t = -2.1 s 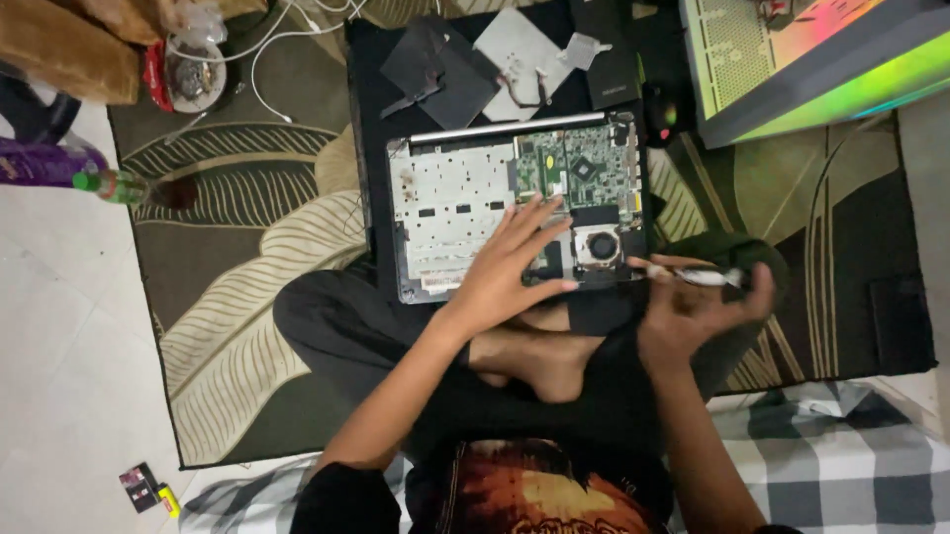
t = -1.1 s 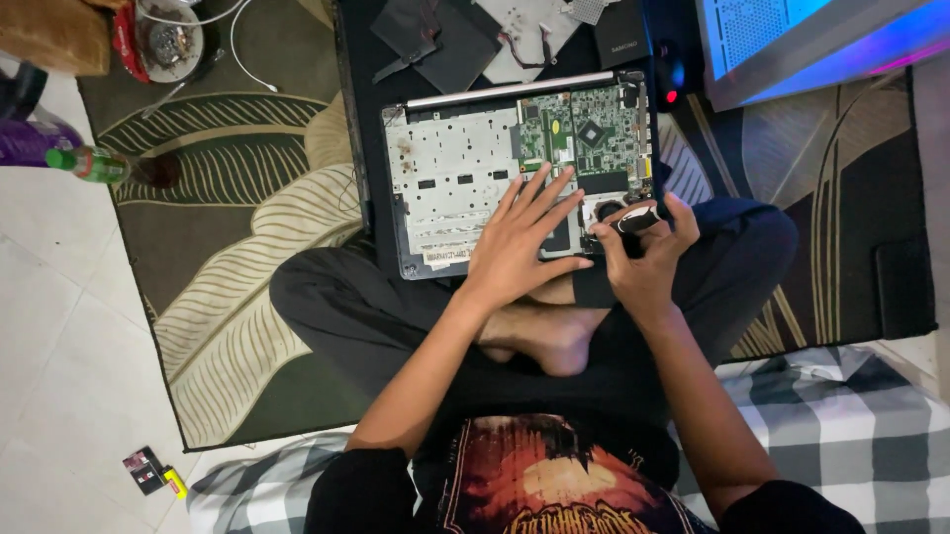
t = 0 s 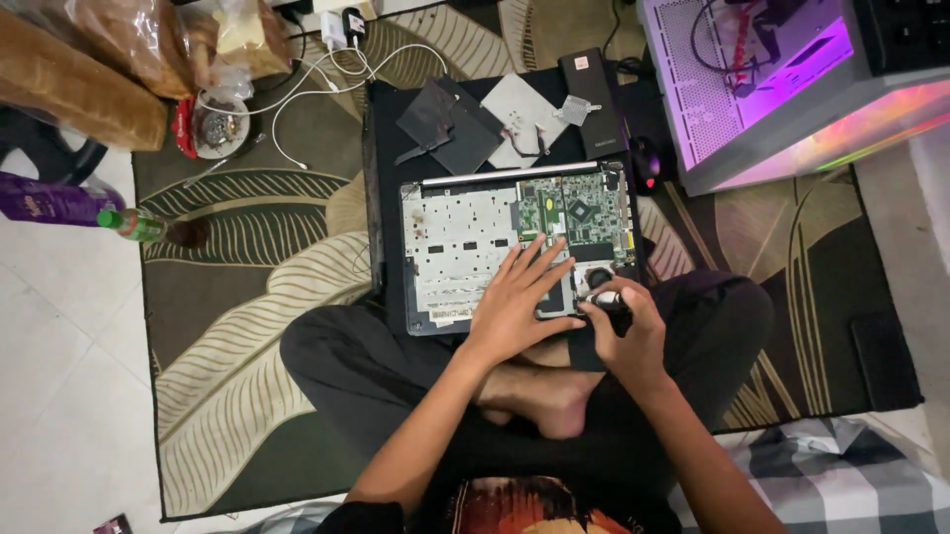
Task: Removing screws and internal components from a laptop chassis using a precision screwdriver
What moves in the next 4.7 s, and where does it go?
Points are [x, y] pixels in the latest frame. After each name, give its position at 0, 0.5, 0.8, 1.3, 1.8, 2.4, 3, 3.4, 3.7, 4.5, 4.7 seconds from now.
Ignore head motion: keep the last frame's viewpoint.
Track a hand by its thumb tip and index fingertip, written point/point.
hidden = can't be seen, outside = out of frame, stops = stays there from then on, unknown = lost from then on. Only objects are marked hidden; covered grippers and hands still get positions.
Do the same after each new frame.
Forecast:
black and white precision screwdriver: [607, 300] [600, 301] [605, 296] [597, 297] [598, 298] [598, 295] [617, 296] [616, 297] [658, 291] [708, 313] [709, 312]
left hand: [587, 327]/[576, 260] [587, 325]/[576, 260] [587, 326]/[575, 260] [584, 327]/[575, 261] [585, 325]/[576, 260] [585, 317]/[579, 289] [579, 313]/[576, 300] [579, 311]/[575, 304] [571, 300]/[571, 295] [516, 121]/[513, 122] [517, 114]/[518, 114]
right hand: [588, 305]/[623, 289] [576, 313]/[615, 288] [587, 309]/[619, 283] [580, 308]/[604, 283] [577, 309]/[602, 288] [577, 309]/[607, 285] [595, 305]/[646, 277] [590, 306]/[651, 273] [629, 298]/[709, 271] [689, 311]/[755, 296] [690, 311]/[755, 295]

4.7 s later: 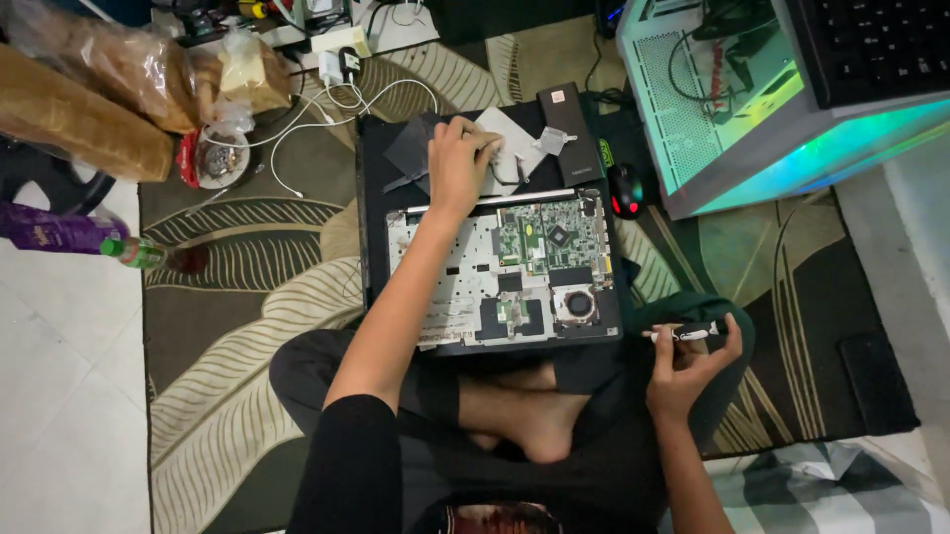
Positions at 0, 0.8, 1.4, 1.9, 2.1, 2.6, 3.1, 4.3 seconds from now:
black and white precision screwdriver: [687, 331] [690, 328] [698, 307] [703, 313] [687, 317] [672, 310] [669, 289] [552, 284]
laptop cooling fan: [576, 304] [576, 304] [576, 304] [551, 290] [508, 263] [483, 282] [483, 257] [497, 256]
left hand: [497, 141]/[498, 141] [545, 204]/[540, 197] [580, 317]/[574, 269] [546, 292]/[543, 266] [499, 265]/[509, 244] [447, 263]/[508, 233] [508, 275]/[477, 223] [513, 277]/[494, 230]
right hand: [669, 330]/[731, 314] [670, 326]/[725, 312] [671, 303]/[744, 299] [692, 307]/[744, 298] [675, 307]/[721, 297] [663, 303]/[718, 290] [632, 276]/[699, 277] [534, 275]/[542, 266]

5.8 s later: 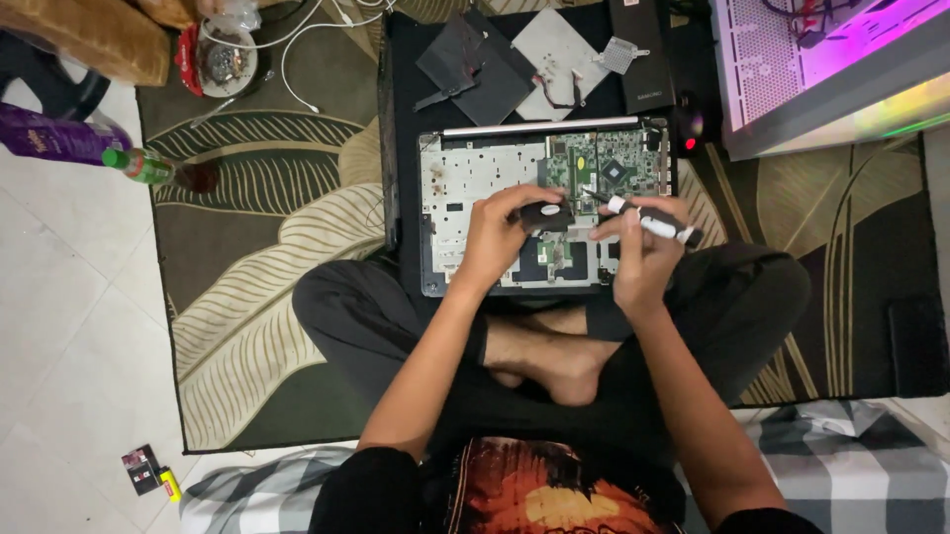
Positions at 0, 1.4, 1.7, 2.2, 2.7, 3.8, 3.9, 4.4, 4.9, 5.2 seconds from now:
black and white precision screwdriver: [650, 221] [612, 239] [597, 247] [651, 223] [628, 221] [632, 217] [631, 218] [631, 218] [698, 210] [752, 204]
laptop cooling fan: [546, 215] [551, 205] [552, 206] [543, 193] [541, 160] [637, 69] stops
left hand: [556, 211]/[562, 194] [532, 206]/[558, 179] [532, 206]/[559, 181] [552, 203]/[551, 180] [551, 175]/[538, 165] [644, 95]/[628, 54] [643, 97]/[629, 54] [637, 87]/[620, 60] [595, 239]/[598, 208] [595, 238]/[598, 201]
right hand: [634, 213]/[633, 202] [590, 229]/[598, 224] [581, 234]/[584, 228] [634, 216]/[629, 200] [609, 199]/[609, 173] [614, 203]/[621, 181] [614, 203]/[621, 181] [615, 203]/[621, 181] [687, 195]/[682, 178] [733, 197]/[730, 187]

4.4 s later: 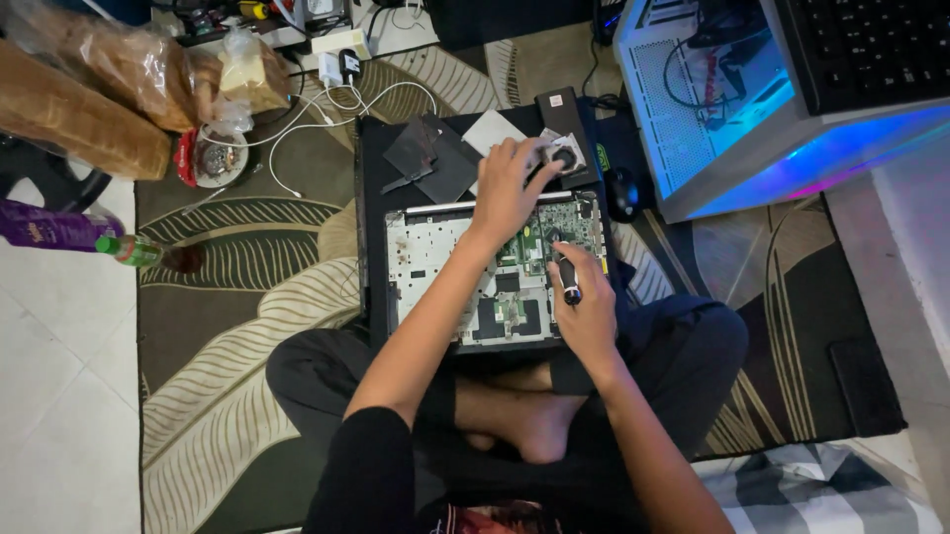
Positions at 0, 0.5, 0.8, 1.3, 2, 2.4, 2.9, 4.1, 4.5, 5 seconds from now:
black and white precision screwdriver: [566, 276] [622, 266] [666, 259] [668, 269] [639, 276] [635, 277] [624, 281] [641, 279] [631, 279] [619, 281]
left hand: [561, 169]/[545, 149] [536, 295]/[537, 269] stops
right hand: [551, 264]/[553, 245] [610, 254]/[605, 240] [648, 254]/[647, 246] [640, 278]/[716, 257] [627, 281]/[669, 257] [625, 284]/[664, 262] [606, 280]/[643, 263] [616, 285]/[665, 260] [603, 288]/[654, 263] [597, 287]/[639, 264]

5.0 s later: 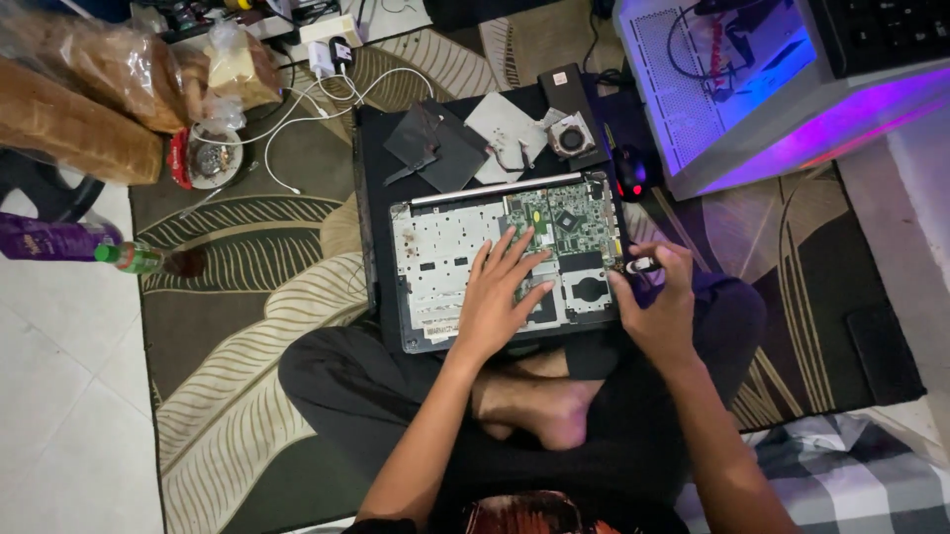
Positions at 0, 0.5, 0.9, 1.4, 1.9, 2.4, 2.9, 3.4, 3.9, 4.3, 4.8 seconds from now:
black and white precision screwdriver: [640, 266] [653, 260] [651, 265] [654, 262] [647, 256] [643, 260] [688, 267] [706, 279] [704, 297] stops
left hand: [554, 283]/[551, 253] [556, 283]/[552, 254] [555, 285]/[552, 256] [555, 286]/[551, 257] [554, 286]/[553, 260] [558, 278]/[561, 259] [602, 292]/[601, 276] [571, 245]/[567, 237] [502, 146]/[503, 141] [509, 143]/[513, 135] [603, 320]/[607, 299]
right hand: [615, 273]/[660, 247] [625, 270]/[676, 242] [625, 270]/[673, 245] [625, 271]/[673, 248] [628, 271]/[666, 233] [629, 271]/[669, 232] [655, 275]/[740, 243] [679, 281]/[764, 260] [686, 299]/[753, 281] [683, 297]/[741, 278] [677, 297]/[743, 277]

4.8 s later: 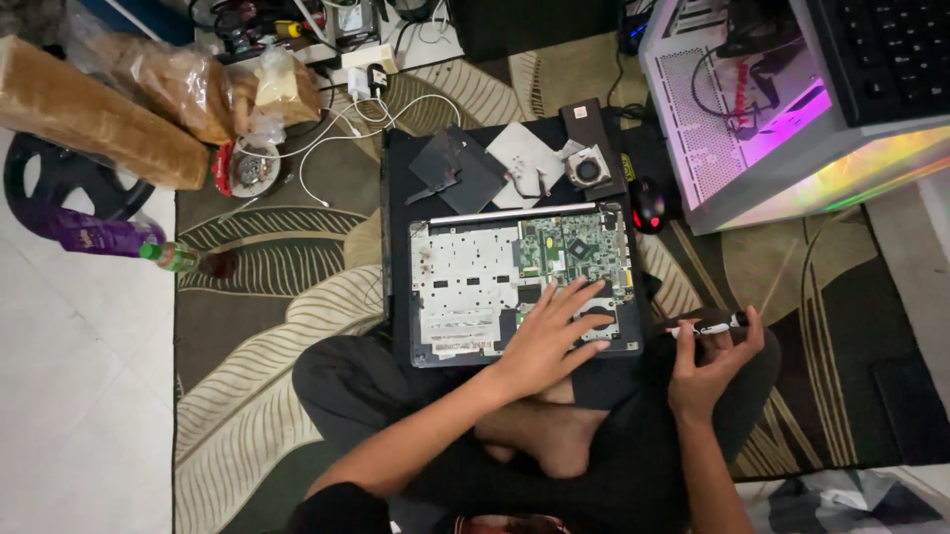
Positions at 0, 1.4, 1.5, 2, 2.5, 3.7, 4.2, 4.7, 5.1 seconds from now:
black and white precision screwdriver: [710, 326] [701, 325] [701, 325] [699, 325] [696, 324] [688, 326] [694, 325] [711, 321] [680, 260]
small black plastic sheet: [628, 322] [615, 328] [604, 318] [546, 254] [523, 247] [426, 176] [437, 175] stops
left hand: [607, 342]/[612, 322] [591, 316]/[584, 317] [583, 308]/[577, 312] [517, 275]/[521, 257] [550, 293]/[544, 255] [409, 189]/[404, 193] [430, 182]/[426, 175] [504, 252]/[506, 233] [529, 280]/[514, 232]
right hand: [686, 326]/[754, 310] [686, 323]/[742, 304] [684, 324]/[741, 306] [680, 325]/[745, 305] [678, 324]/[741, 304] [671, 326]/[722, 307] [674, 325]/[723, 307] [695, 316]/[748, 310] [647, 270]/[731, 245]

